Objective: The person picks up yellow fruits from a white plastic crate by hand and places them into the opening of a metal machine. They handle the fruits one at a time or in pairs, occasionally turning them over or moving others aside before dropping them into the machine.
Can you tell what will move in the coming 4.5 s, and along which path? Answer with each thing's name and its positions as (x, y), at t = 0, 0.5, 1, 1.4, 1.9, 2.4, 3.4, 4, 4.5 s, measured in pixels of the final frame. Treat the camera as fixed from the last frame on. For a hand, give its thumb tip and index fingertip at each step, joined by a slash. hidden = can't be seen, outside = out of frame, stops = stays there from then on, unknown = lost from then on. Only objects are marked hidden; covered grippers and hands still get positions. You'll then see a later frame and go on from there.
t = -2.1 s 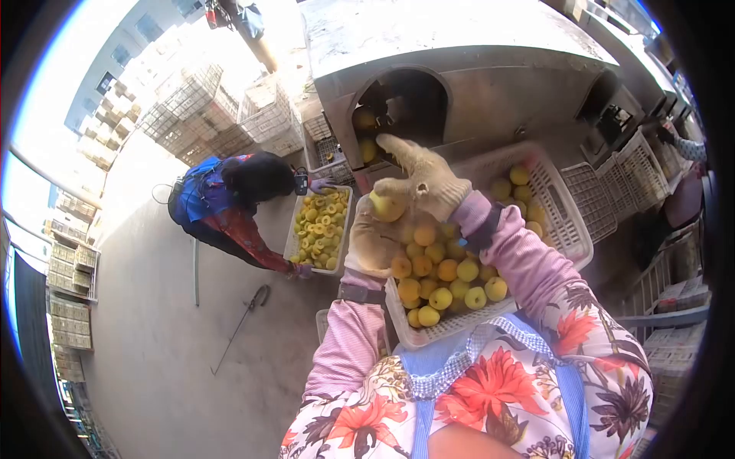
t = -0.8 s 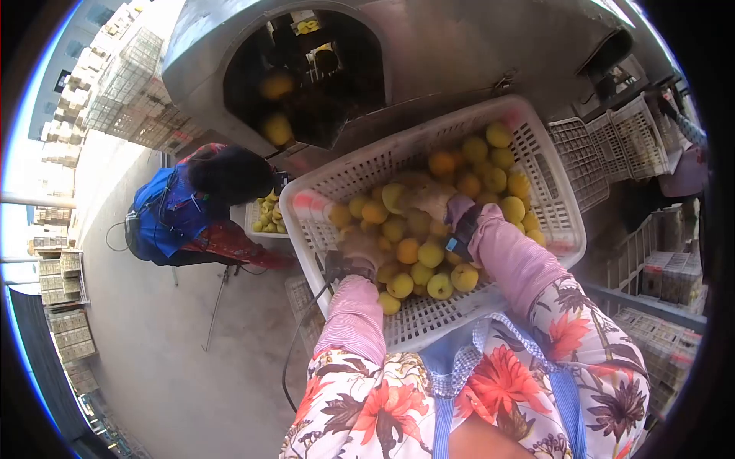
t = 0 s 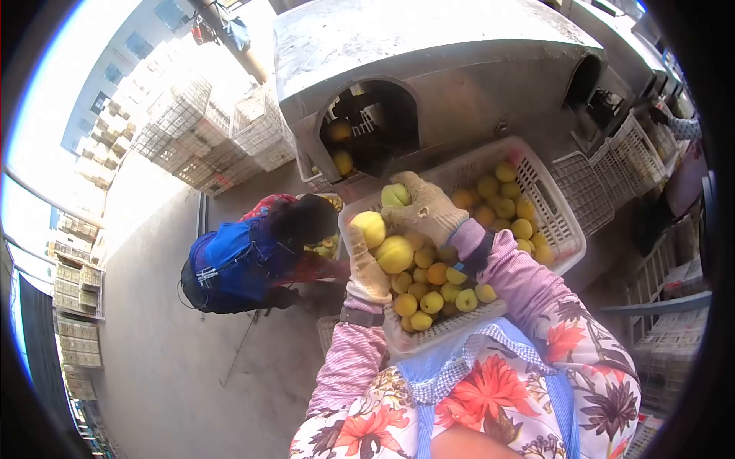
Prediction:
yellow fruit: (367, 228) (347, 229) (373, 177) (355, 122) hidden hidden hidden hidden hidden
yellow fruit: (394, 255) (372, 254) (383, 235) (367, 227) (375, 195) hidden hidden hidden hidden
yellow fruit: hidden hidden hidden hidden hidden hidden (413, 228) (364, 135) hidden
yellow fruit: hidden hidden hidden hidden hidden hidden (386, 219) (345, 214) (361, 205)
left hand: (347, 226)/(377, 218) (321, 231)/(354, 219) (359, 206)/(354, 192) (366, 218)/(353, 206) (383, 227)/(383, 215) (420, 241)/(414, 233) (373, 218)/(392, 204) (327, 226)/(339, 209) (375, 218)/(342, 192)
right hand: (388, 216)/(396, 182) (350, 141)/(364, 119) (365, 191)/(381, 164) (352, 140)/(363, 113) (361, 209)/(374, 163) (352, 139)/(357, 108) (415, 244)/(411, 212) (355, 144)/(371, 120) (352, 225)/(362, 184)

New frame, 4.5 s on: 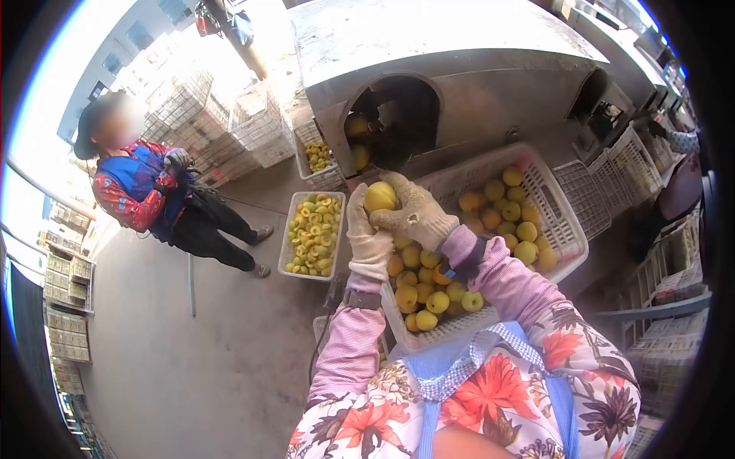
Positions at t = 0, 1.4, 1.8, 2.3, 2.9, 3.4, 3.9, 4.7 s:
yellow-green fruit: hidden (463, 208) (434, 216) (379, 137) hidden hidden hidden hidden
yellow fruit: hidden (452, 240) (425, 249) (370, 207) (386, 156) hidden hidden hidden
left hand: (394, 213)/(361, 184) (447, 239)/(446, 225) (417, 227)/(418, 219) (367, 217)/(368, 199) (383, 209)/(394, 204) (427, 241)/(418, 242) (455, 272)/(442, 250) (434, 227)/(415, 217)
right hand: (373, 218)/(382, 178) (479, 209)/(453, 192) (437, 229)/(432, 193) (370, 150)/(379, 131) (379, 177)/(389, 137) (403, 152)/(401, 130) (478, 240)/(472, 236) (459, 219)/(454, 209)

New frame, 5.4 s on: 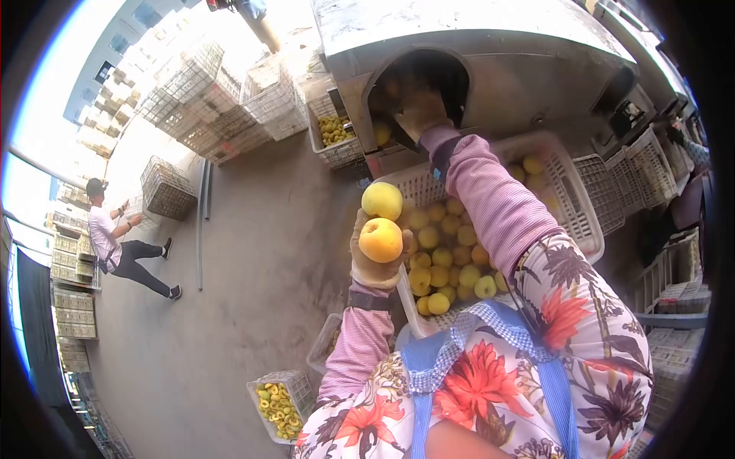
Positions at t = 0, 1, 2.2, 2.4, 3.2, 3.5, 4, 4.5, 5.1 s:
yellow-green fruit: (382, 202) (418, 179) hidden hidden hidden hidden hidden hidden hidden
yellow-orange fruit: (380, 240) (410, 232) (392, 189) (407, 189) hidden hidden hidden hidden hidden
yellow fruit: hidden hidden hidden hidden hidden hidden hidden (461, 240) (438, 235)
left hand: (368, 218)/(386, 202) (397, 188)/(420, 181) (401, 187)/(395, 177) (402, 182)/(406, 172) (432, 308)/(433, 304) (442, 307)/(440, 304) (460, 282)/(449, 271) (456, 221)/(459, 219) (431, 201)/(432, 192)
right hand: (388, 120)/(400, 87) (422, 195)/(429, 149) (388, 109)/(404, 88) (396, 205)/(403, 161) (477, 181)/(471, 158) (515, 242)/(507, 230) (471, 239)/(462, 219) (461, 202)/(458, 188) (448, 201)/(442, 181)

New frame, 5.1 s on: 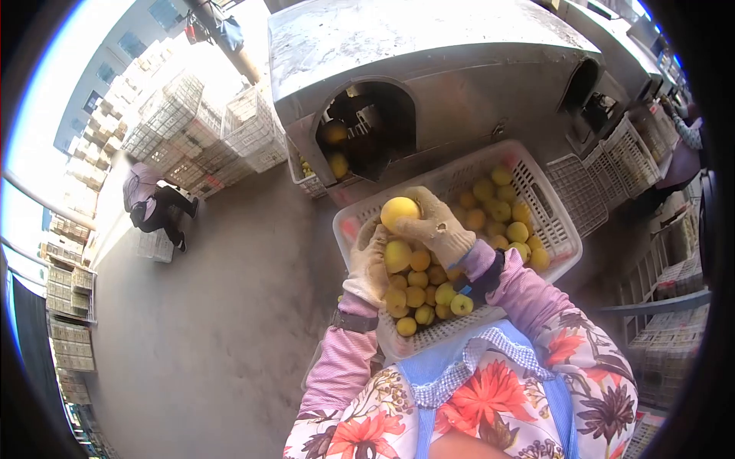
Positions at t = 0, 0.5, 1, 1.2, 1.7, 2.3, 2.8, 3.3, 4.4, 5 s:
yellow fruit: (400, 215) (352, 113) hidden hidden hidden hidden hidden hidden hidden hidden
yellow fruit: (396, 255) (363, 248) (360, 227) (360, 215) (370, 205) (352, 127) hidden hidden hidden hidden
yellow fruit: hidden hidden hidden hidden hidden hidden hidden (430, 230) (351, 138) hidden
yellow-green fruit: hidden hidden hidden hidden hidden hidden hidden hidden (418, 265) (372, 239)
yellow-orange fruit: hidden hidden hidden hidden hidden hidden hidden hidden (441, 292) (330, 259)
left hand: (385, 223)/(387, 214) (361, 240)/(357, 229) (364, 224)/(362, 207) (341, 201)/(359, 196) (347, 203)/(369, 194) (364, 229)/(372, 226) (426, 263)/(415, 246) (431, 264)/(409, 245) (446, 309)/(431, 280) (301, 273)/(339, 237)
right hand: (397, 221)/(394, 202) (348, 136)/(363, 112) (360, 248)/(348, 212) (359, 236)/(356, 190) (363, 226)/(377, 177) (348, 144)/(357, 116) (424, 234)/(422, 225) (437, 238)/(433, 227) (346, 146)/(362, 117) (367, 261)/(366, 207)

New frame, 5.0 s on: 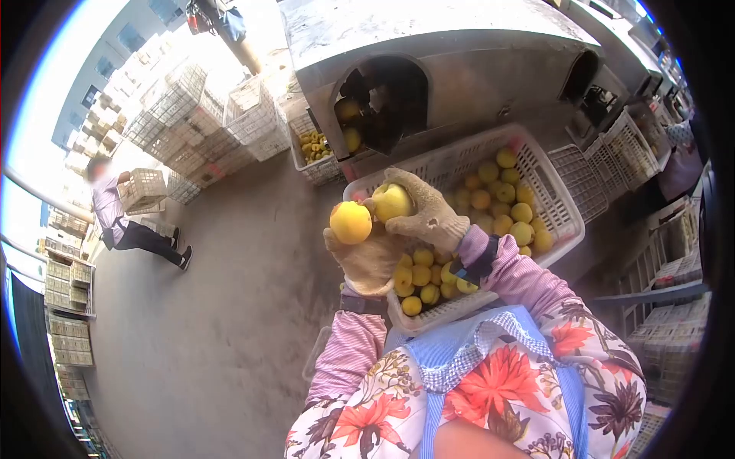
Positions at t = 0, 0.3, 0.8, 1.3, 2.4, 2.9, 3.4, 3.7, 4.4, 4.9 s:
yellow-green fruit: (392, 203) (384, 128) (394, 133) (383, 120) hidden hidden hidden hidden hidden hidden
yellow-orange fruit: (350, 223) (356, 196) (339, 183) (352, 169) (373, 125) hidden hidden hidden hidden hidden
yellow fruit: hidden hidden hidden hidden hidden hidden (453, 209) (460, 187) (408, 176) hidden
yellow fruit: hidden hidden hidden hidden hidden hidden hidden hidden (377, 184) (344, 182)
yellow-orange fruit: hidden hidden hidden hidden hidden hidden hidden hidden (389, 215) (360, 223)
left hand: (320, 238)/(359, 201) (340, 204)/(365, 179) (320, 192)/(343, 167) (335, 172)/(355, 154) (387, 194)/(393, 189) (429, 258)/(413, 247) (427, 283)/(419, 270) (420, 277)/(412, 265) (370, 183)/(390, 176) (332, 194)/(353, 184)
right hand: (388, 224)/(386, 174) (372, 146)/(388, 111) (384, 129)/(393, 113) (374, 139)/(389, 102) (369, 136)/(379, 104) (436, 194)/(430, 180) (454, 202)/(443, 203) (471, 176)/(454, 181) (406, 194)/(409, 158) (357, 119)/(372, 89)

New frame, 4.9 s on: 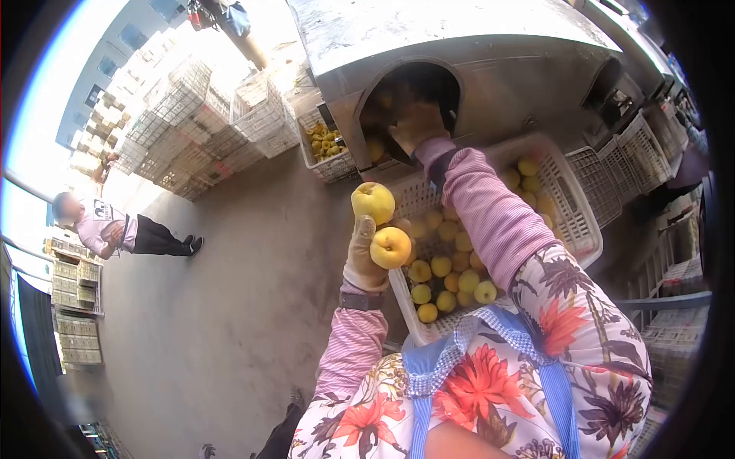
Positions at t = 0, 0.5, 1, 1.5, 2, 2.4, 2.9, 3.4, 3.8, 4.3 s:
yellow fruit: (373, 203) (409, 191) (407, 158) hidden hidden hidden hidden hidden hidden hidden
yellow-orange fruit: (390, 247) (410, 237) (429, 228) (391, 202) (395, 130) hidden hidden hidden hidden hidden
yellow fruit: hidden hidden hidden hidden hidden hidden hidden (452, 221) (462, 198) (446, 175)
yellow fruit: hidden hidden hidden hidden hidden hidden hidden hidden (426, 219) (407, 190)
yellow fruit: hidden hidden hidden hidden hidden hidden hidden hidden (448, 239) (435, 220)
left hand: (361, 218)/(382, 203) (425, 204)/(387, 183) (418, 194)/(396, 184) (414, 206)/(392, 189) (428, 218)/(426, 210) (456, 239)/(446, 239) (438, 261)/(422, 246) (443, 267)/(427, 242) (437, 208)/(431, 213) (401, 191)/(412, 178)
right hand: (382, 128)/(398, 95) (400, 211)/(415, 175) (398, 175)/(409, 138) (388, 142)/(400, 112) (392, 144)/(402, 106) (392, 109)/(403, 105) (457, 242)/(453, 229) (455, 213)/(449, 213) (467, 211)/(460, 183) (437, 195)/(445, 151)

